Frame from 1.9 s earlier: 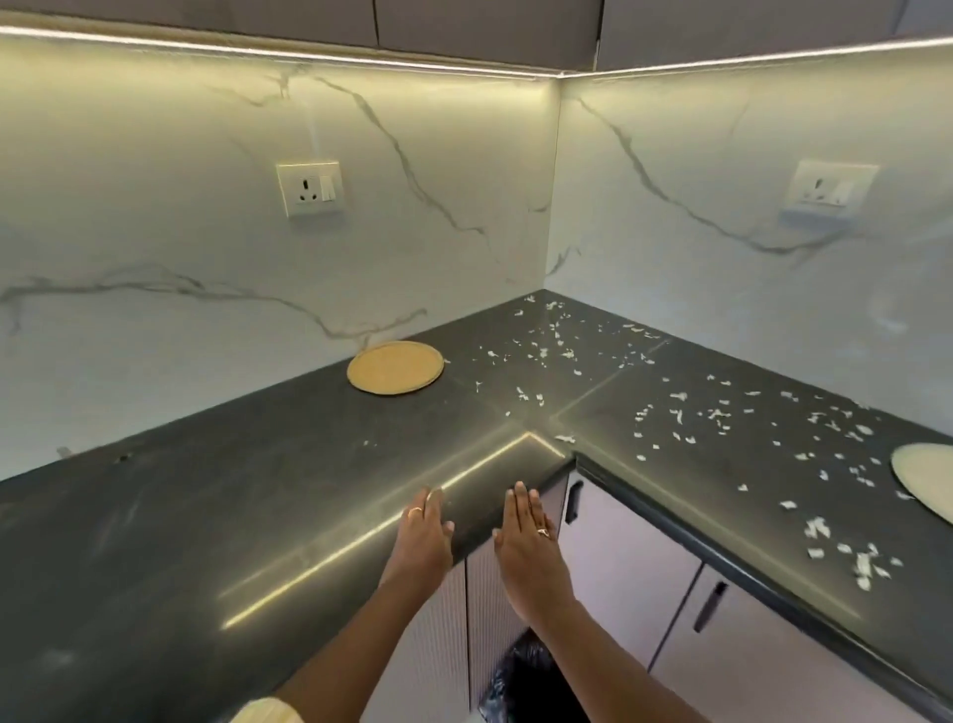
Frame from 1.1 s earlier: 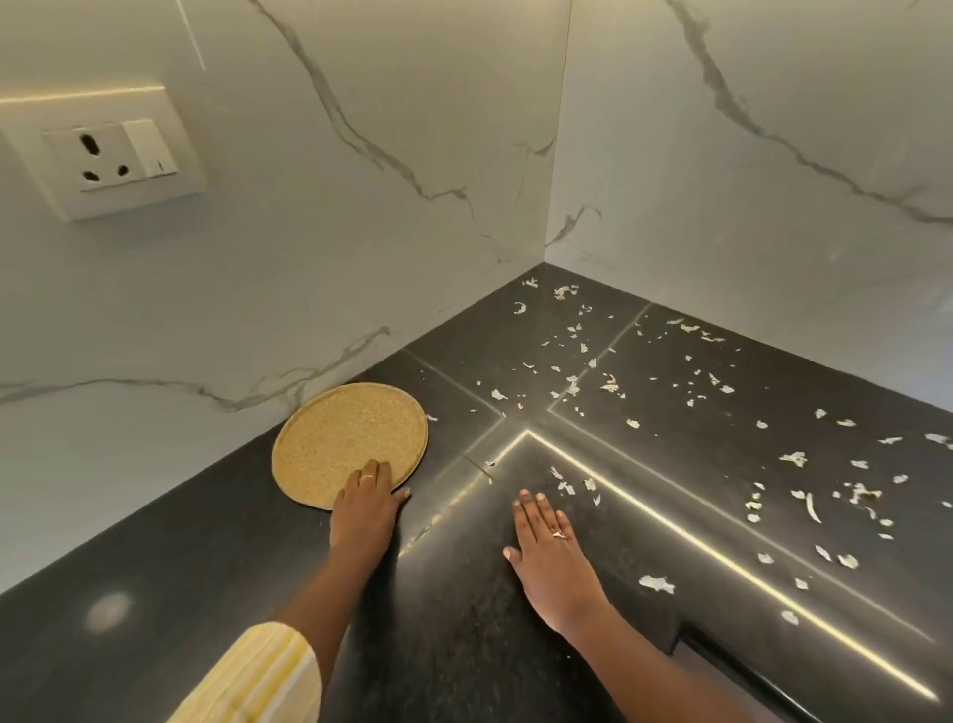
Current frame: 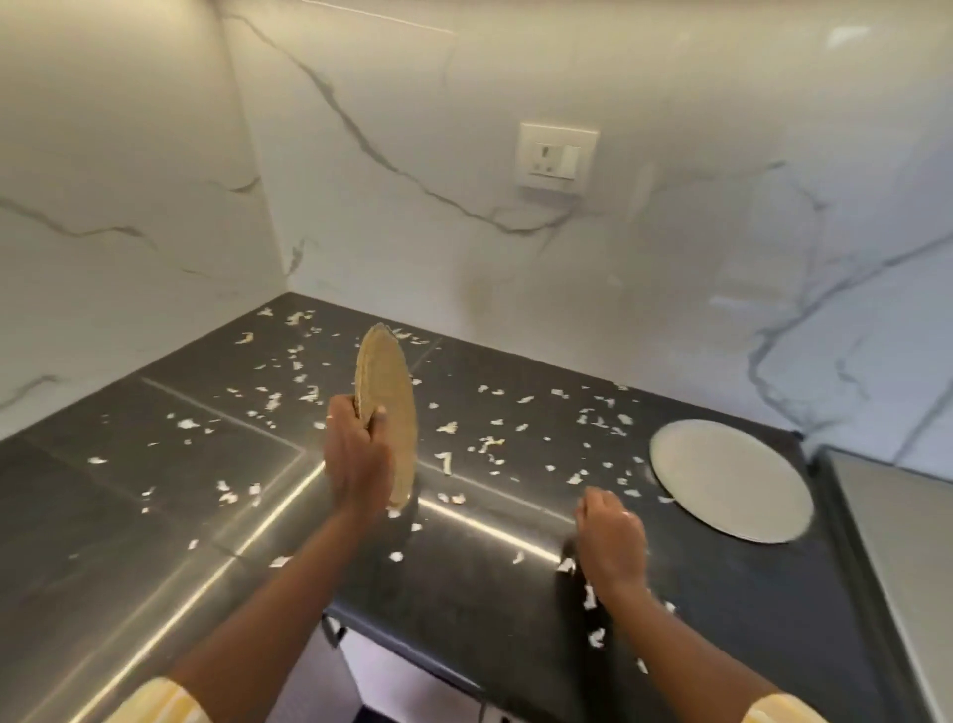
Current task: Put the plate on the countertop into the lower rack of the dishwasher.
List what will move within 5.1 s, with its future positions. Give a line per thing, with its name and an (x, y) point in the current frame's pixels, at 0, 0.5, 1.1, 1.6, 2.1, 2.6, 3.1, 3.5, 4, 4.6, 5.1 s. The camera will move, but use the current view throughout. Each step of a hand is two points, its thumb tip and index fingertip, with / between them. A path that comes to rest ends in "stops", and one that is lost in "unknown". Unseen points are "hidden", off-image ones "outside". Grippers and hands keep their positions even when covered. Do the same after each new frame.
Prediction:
tan speckled plate: (387, 414) (572, 437) (604, 418) (598, 417) (583, 445) (507, 701) outside hidden outside outside outside
white plate: (730, 479) (727, 476) (716, 473) (714, 461) (759, 428) (755, 646) outside outside outside outside outside
left hand: (375, 406)/(368, 411) (536, 430)/(531, 433) (566, 447)/(561, 451) (564, 442)/(559, 445) (552, 441)/(542, 446) (477, 648)/(467, 657) outside outside outside outside outside
right hand: (589, 525)/(588, 517) (728, 499)/(788, 513) (773, 512)/(789, 526) (770, 491)/(772, 482) (790, 459)/(805, 457) outside outside unknown

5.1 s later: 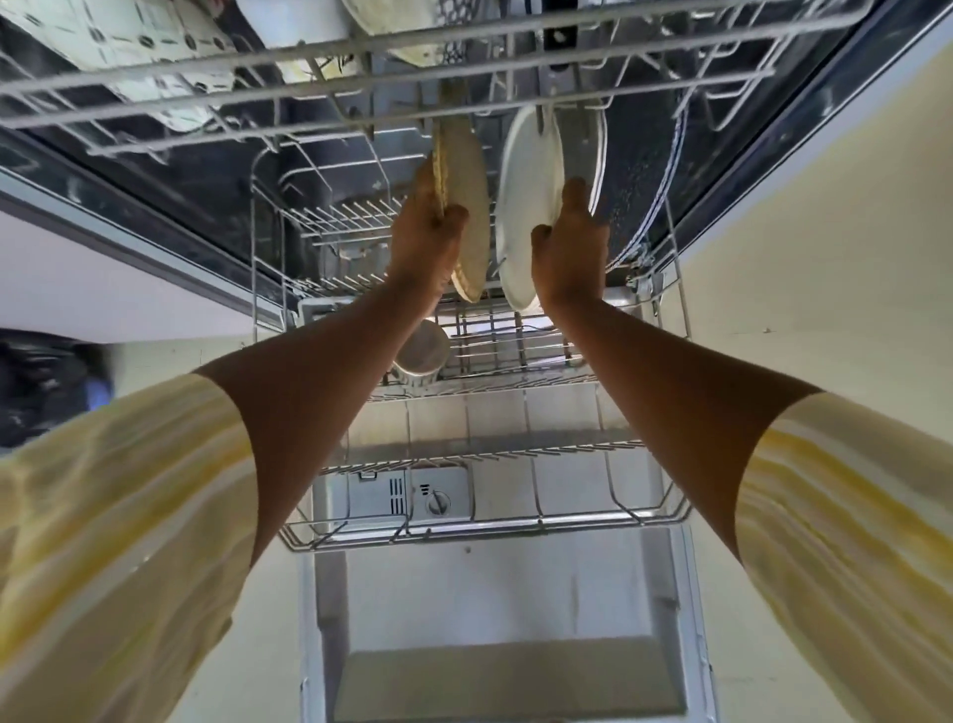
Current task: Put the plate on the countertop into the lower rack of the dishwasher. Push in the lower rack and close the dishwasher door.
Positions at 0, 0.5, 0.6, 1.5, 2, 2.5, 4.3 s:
tan speckled plate: (463, 201) (490, 181) (496, 172) (490, 206) (490, 206) hidden hidden
lower wire dishwasher rack: (476, 365) (476, 365) (476, 365) (476, 365) (466, 309) (457, 233) hidden
steel dishwasher door: (499, 566) (499, 566) (499, 566) (499, 566) (499, 566) (499, 566) (501, 536)
left hand: (454, 222)/(445, 169) (488, 218)/(476, 144) (505, 219)/(493, 150) (374, 657)/(361, 632) (385, 495)/(371, 483) (364, 340)/(349, 344) (363, 713)/(388, 691)
right hand: (558, 221)/(565, 189) (546, 227)/(557, 198) (547, 230)/(551, 214) (593, 532)/(646, 564) (572, 488)/(572, 467) (556, 311)/(545, 310) outside

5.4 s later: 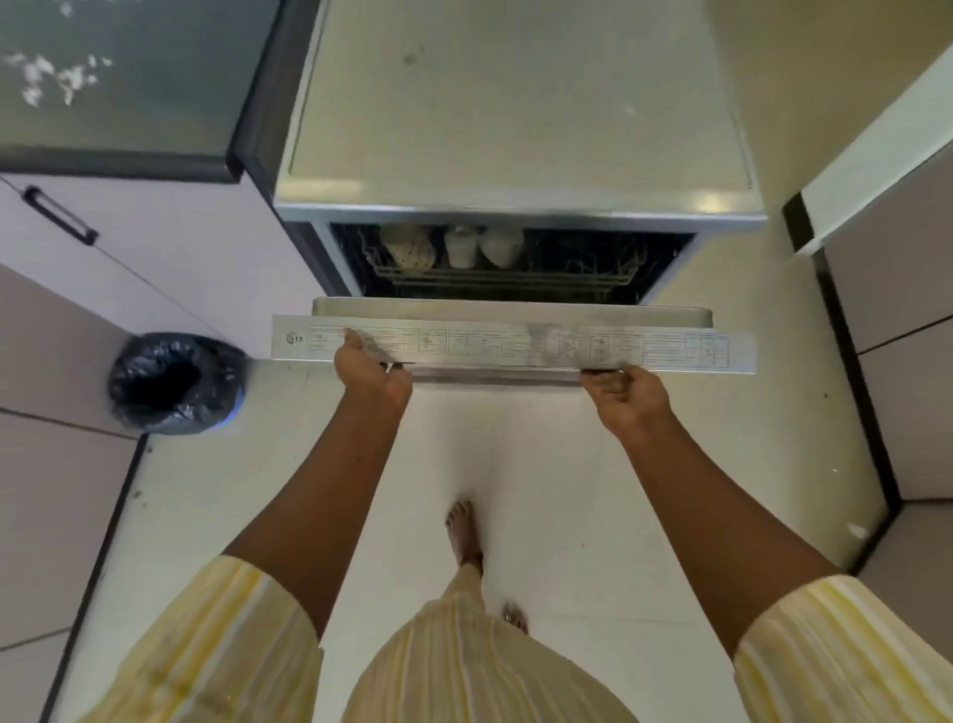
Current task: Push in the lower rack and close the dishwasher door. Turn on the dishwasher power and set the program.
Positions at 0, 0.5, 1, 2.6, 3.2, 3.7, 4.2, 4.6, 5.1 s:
steel dishwasher door: (509, 343) (504, 286) (505, 275) (458, 292) stops
left hand: (359, 328)/(375, 326) (384, 189)/(388, 222) (388, 177)/(407, 216) (187, 10)/(170, 13) (267, 6)/outside (277, 23)/outside (278, 23)/outside (279, 22)/outside (263, 26)/outside
right hand: (612, 369)/(601, 352) (616, 209)/(601, 217) (590, 168)/(574, 215) outside outside outside outside outside outside

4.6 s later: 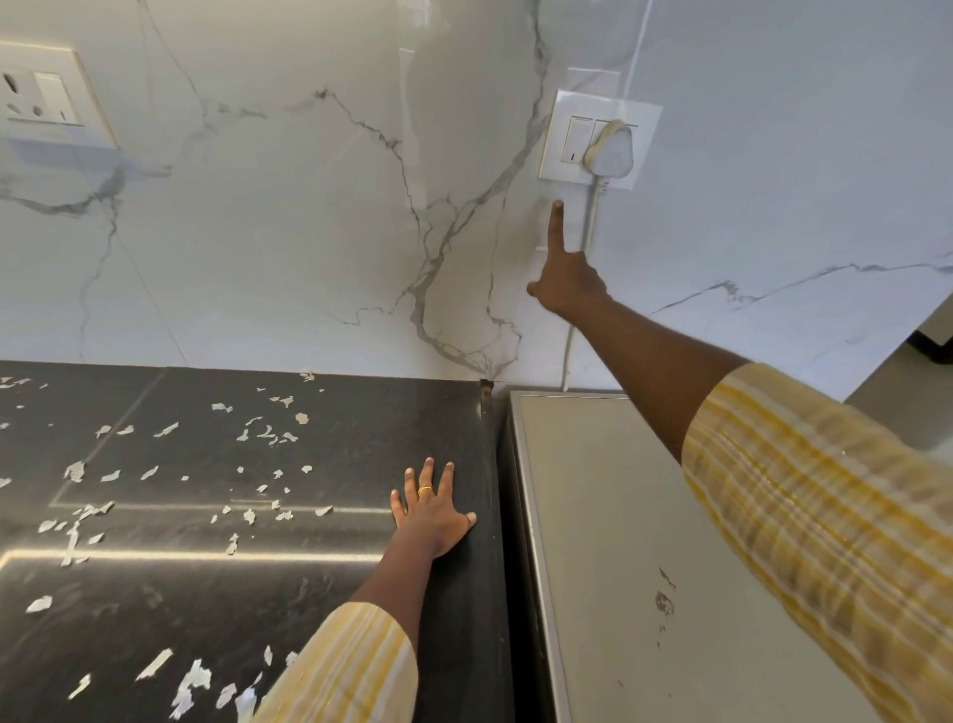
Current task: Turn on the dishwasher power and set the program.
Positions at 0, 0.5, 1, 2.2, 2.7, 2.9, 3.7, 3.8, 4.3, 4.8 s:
left hand: (472, 511)/(446, 459) (474, 544)/(462, 503) outside/(520, 703) outside outside outside outside outside outside outside
right hand: (534, 284)/(561, 202) (552, 489)/(571, 417) outside/(663, 675) outside outside outside outside outside outside outside

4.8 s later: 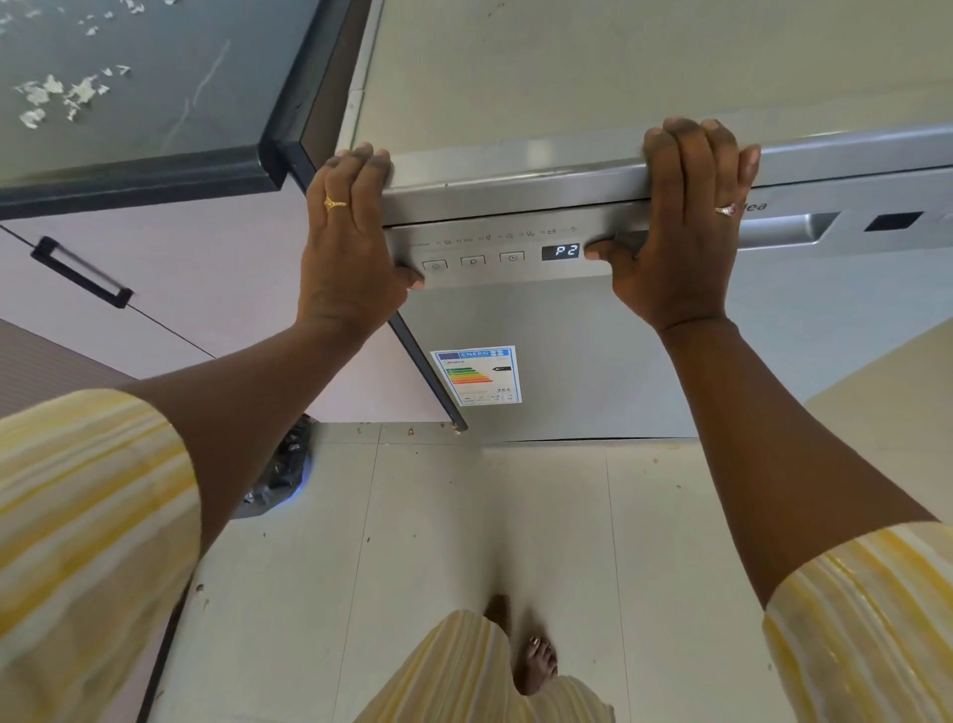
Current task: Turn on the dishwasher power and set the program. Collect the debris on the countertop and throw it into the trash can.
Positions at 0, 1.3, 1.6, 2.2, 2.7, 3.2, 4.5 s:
handful of white debris flakes: (63, 92) (63, 92) (63, 92) (63, 92) outside outside outside
left hand: (427, 261)/(370, 158) (343, 267)/(358, 157) (273, 218)/(317, 141) outside outside outside outside
right hand: (581, 216)/(662, 128) (638, 195)/(631, 161) (424, 152)/(425, 161) (19, 136)/(125, 57) outside outside outside

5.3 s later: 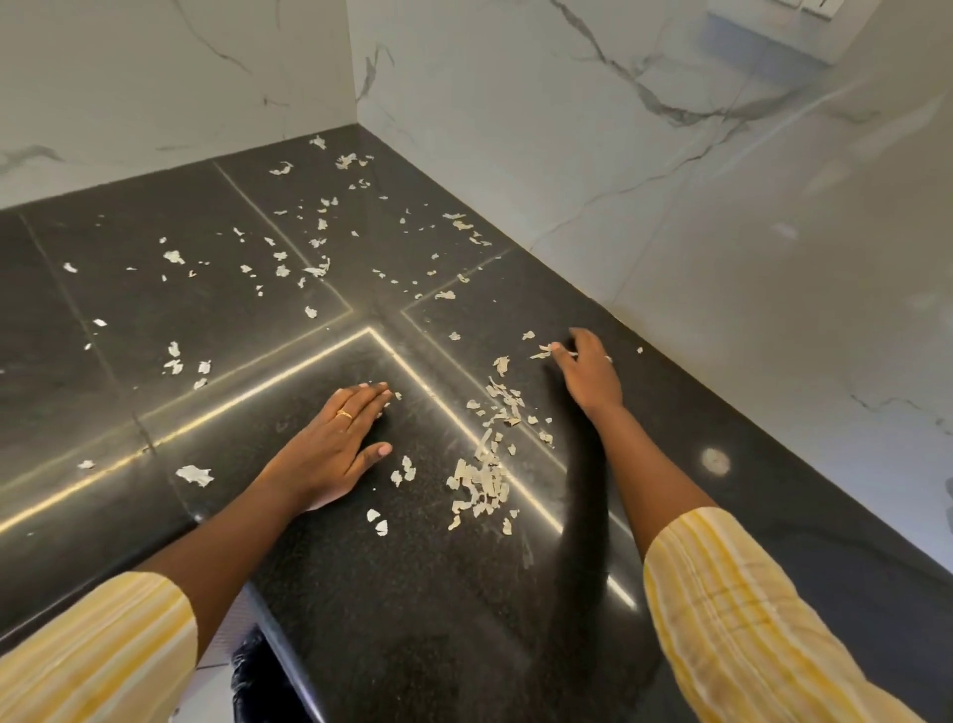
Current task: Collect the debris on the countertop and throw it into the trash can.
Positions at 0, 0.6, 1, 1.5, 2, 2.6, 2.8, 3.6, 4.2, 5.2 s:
handful of white debris flakes: (488, 470) (479, 470) (417, 447) (419, 393) (355, 394) (206, 345) (177, 331) (56, 317) (15, 322) (39, 321)
left hand: (391, 443)/(383, 384) (379, 431)/(370, 389) (400, 405)/(405, 375) (376, 359)/(418, 357) (357, 365)/(380, 348) (205, 318)/(213, 295) (178, 305)/(183, 282) (52, 295)/(56, 267) outside/(4, 270) (19, 305)/(25, 272)
right hand: (554, 343)/(569, 330) (457, 456)/(492, 406) (434, 442)/(428, 417) (412, 380)/(414, 359) (367, 358)/(354, 333) (367, 431)/(405, 401) (368, 435)/(396, 401) (174, 374)/(223, 336) (184, 404)/(194, 358) (207, 326)/(221, 298)

